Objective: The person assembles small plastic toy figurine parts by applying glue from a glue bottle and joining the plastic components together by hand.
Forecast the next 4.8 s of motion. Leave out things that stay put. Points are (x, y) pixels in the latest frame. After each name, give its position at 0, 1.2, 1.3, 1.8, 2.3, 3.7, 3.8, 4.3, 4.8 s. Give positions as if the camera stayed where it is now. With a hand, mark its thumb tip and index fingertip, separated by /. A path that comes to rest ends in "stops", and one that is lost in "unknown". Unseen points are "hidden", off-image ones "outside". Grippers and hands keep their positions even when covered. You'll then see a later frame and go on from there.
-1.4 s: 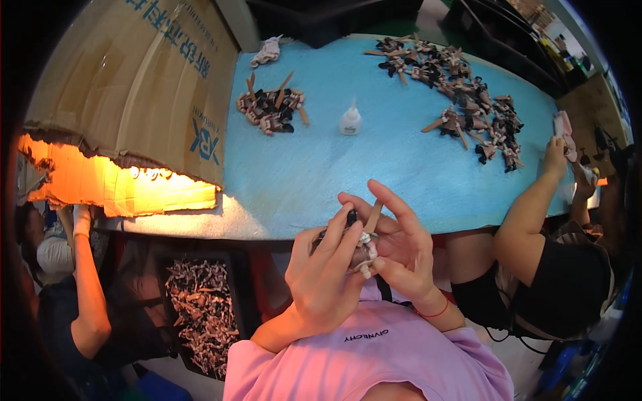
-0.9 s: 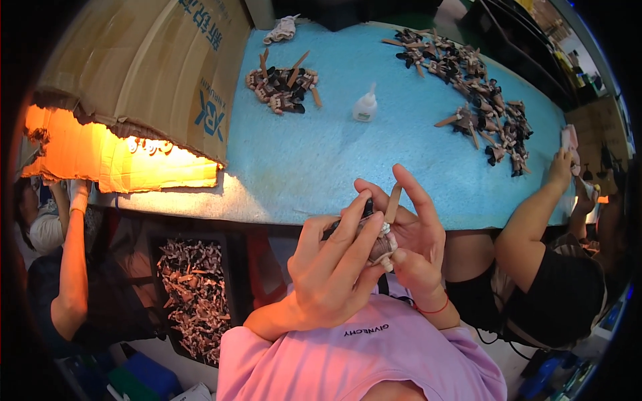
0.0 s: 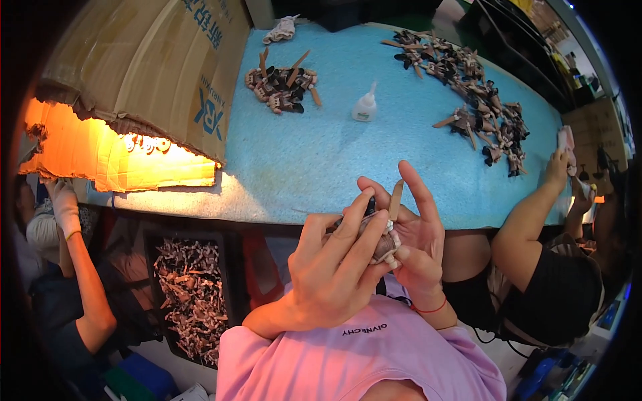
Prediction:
toy figurine with sword: (377, 237) (371, 239) (369, 241) (375, 256) (364, 267) (371, 251) (370, 249) stops
left hand: (368, 260)/(379, 213) (362, 261)/(377, 206) (359, 265)/(374, 208) (348, 272)/(387, 230) (340, 276)/(383, 247) (338, 242)/(369, 247) (338, 238)/(365, 245) (325, 235)/(349, 238) (322, 245)/(385, 232)
right hand: (397, 249)/(399, 164) (378, 257)/(411, 174) (376, 264)/(414, 176) (379, 268)/(400, 208) (368, 278)/(383, 241) (369, 269)/(382, 227) (371, 266)/(386, 221) (378, 261)/(389, 213) (375, 260)/(385, 213)

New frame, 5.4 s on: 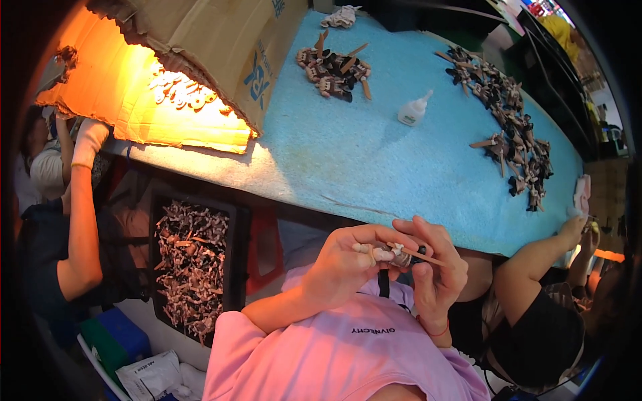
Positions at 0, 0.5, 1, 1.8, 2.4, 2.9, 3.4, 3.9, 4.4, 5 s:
toy figurine with sword: (394, 256) (389, 263) (389, 253) (387, 246) (385, 247) (379, 229) (357, 193) (331, 70) hidden hidden
small bunch of toy figurines: (333, 71) (333, 71) (333, 71) (333, 71) (333, 71) (333, 71) (333, 71) (333, 71) (343, 71) (348, 63)
left hand: (378, 257)/(408, 244) (373, 275)/(410, 252) (367, 253)/(406, 248) (357, 233)/(406, 236) (375, 247)/(405, 233) (335, 206)/(389, 216) (318, 171)/(362, 179) (317, 44)/(335, 62) (347, 48)/(320, 37) (357, 86)/(352, 52)
right hand: (403, 264)/(417, 219) (389, 274)/(408, 221) (385, 277)/(408, 222) (428, 267)/(438, 211) (421, 267)/(430, 213) (419, 263)/(427, 212) (420, 246)/(434, 207) (412, 239)/(423, 211) (409, 242)/(417, 219) (405, 244)/(413, 222)

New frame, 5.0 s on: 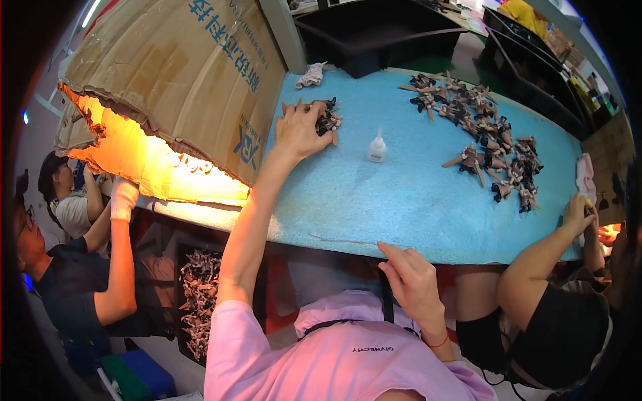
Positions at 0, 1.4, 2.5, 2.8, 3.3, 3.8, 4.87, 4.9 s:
small bunch of toy figurines: (321, 118) (345, 40) hidden hidden hidden hidden hidden hidden
toy figurine with sword: (469, 159) (469, 159) (449, 189) (397, 223) (356, 234) (321, 233) (312, 236) (312, 236)
white plastic glue bottle: (377, 149) (377, 149) (377, 149) (377, 149) (377, 149) (386, 154) (375, 279) (375, 280)
left hand: (332, 137)/(323, 108) (356, 30)/(347, 18) (367, 242)/(378, 224) (379, 229)/(381, 200) (350, 241)/(356, 229) (321, 243)/(317, 227) (314, 243)/(294, 234) (314, 243)/(294, 235)
right hand: (385, 267)/(386, 246) (438, 247)/(441, 230) (441, 197)/(448, 174) (398, 240)/(402, 179) (402, 178)/(404, 151) (377, 166)/(387, 149) (356, 300)/(386, 267) (355, 300)/(385, 267)

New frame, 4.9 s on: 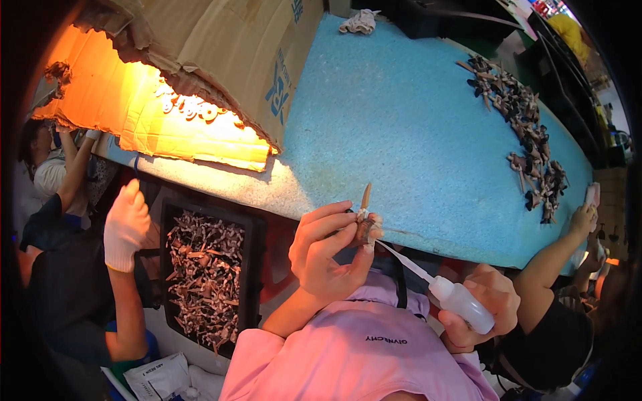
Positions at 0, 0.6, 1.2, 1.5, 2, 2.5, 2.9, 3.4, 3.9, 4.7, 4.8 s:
toy figurine with sword: (365, 228) (365, 229) (364, 231) (365, 232) (363, 235) (368, 248) (364, 248) (363, 253) (366, 257) stops
white plastic glue bottle: (462, 305) (460, 310) (457, 311) (459, 312) (473, 307) (467, 310) (462, 316) (461, 323) (469, 319) stops
left hand: (365, 236)/(351, 229) (363, 234)/(352, 230) (364, 238)/(349, 230) (365, 238)/(349, 231) (367, 237)/(350, 229) (372, 246)/(355, 242) (372, 248)/(350, 244) (371, 253)/(350, 245) (378, 251)/(353, 248) stops
right hand: (424, 317)/(468, 288) (422, 323)/(466, 295) (420, 323)/(464, 295) (419, 324)/(464, 297) (435, 331)/(476, 296) (433, 329)/(472, 295) (427, 332)/(469, 300) (426, 342)/(469, 311) (433, 335)/(476, 303) stops

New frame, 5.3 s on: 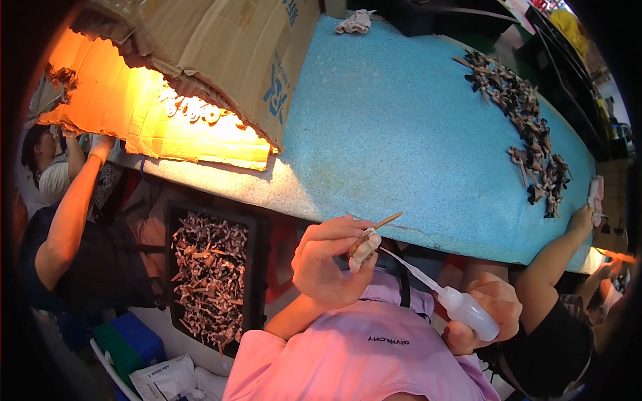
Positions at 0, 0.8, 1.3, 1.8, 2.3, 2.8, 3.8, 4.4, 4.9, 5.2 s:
toy figurine with sword: (363, 249) (366, 247) (365, 247) (366, 246) (364, 244) (362, 245) (341, 234) (285, 246) (242, 265) (239, 268)
white plastic glue bottle: (469, 313) (453, 321) (462, 316) (458, 315) (456, 311) (454, 310) (483, 183) (431, 122) stops
left hand: (373, 250)/(353, 238) (375, 251)/(356, 239) (373, 253)/(354, 239) (375, 251)/(356, 238) (374, 251)/(354, 238) (371, 251)/(352, 238) (353, 243)/(335, 232) (301, 253)/(277, 247) (255, 271)/(233, 268) (252, 275)/(229, 271)
right hand: (430, 331)/(474, 300) (415, 335)/(458, 305) (427, 334)/(468, 301) (419, 330)/(462, 301) (416, 325)/(458, 298) (415, 326)/(459, 299) (472, 193)/(479, 168) (445, 152)/(446, 133) (258, 153)/(253, 148) (241, 108)/(242, 103)

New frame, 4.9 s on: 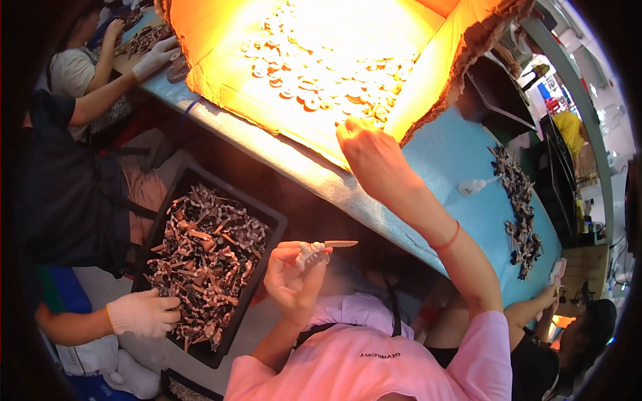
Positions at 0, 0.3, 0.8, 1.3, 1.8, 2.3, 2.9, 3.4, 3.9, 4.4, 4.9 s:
toy figurine with sword: (313, 256) (306, 258) (306, 273) (328, 270) (392, 263) (429, 251) (450, 247) (451, 252) (452, 254) (454, 253) (457, 250)
small beige plastic disc: hidden hidden hidden hidden (451, 199) (484, 234) (481, 257) (467, 259) (467, 260) (465, 259) (462, 262)
left hand: (323, 265)/(303, 256) (317, 268)/(296, 259) (317, 284)/(296, 273) (337, 278)/(319, 270) (392, 273)/(388, 261) (426, 262)/(427, 243) (444, 252)/(453, 243) (442, 253)/(453, 248) (444, 255)/(454, 248) (445, 250)/(456, 248) (438, 254)/(457, 241)
right hand: (356, 157)/(353, 151) (344, 111)/(347, 107) (354, 104)/(357, 102) (400, 177)/(406, 183) (453, 204)/(452, 202) (484, 242)/(479, 230) (485, 257)/(480, 248) (472, 256)/(469, 250) (474, 258)/(473, 257) (469, 257)/(470, 256) (466, 267)/(467, 259)

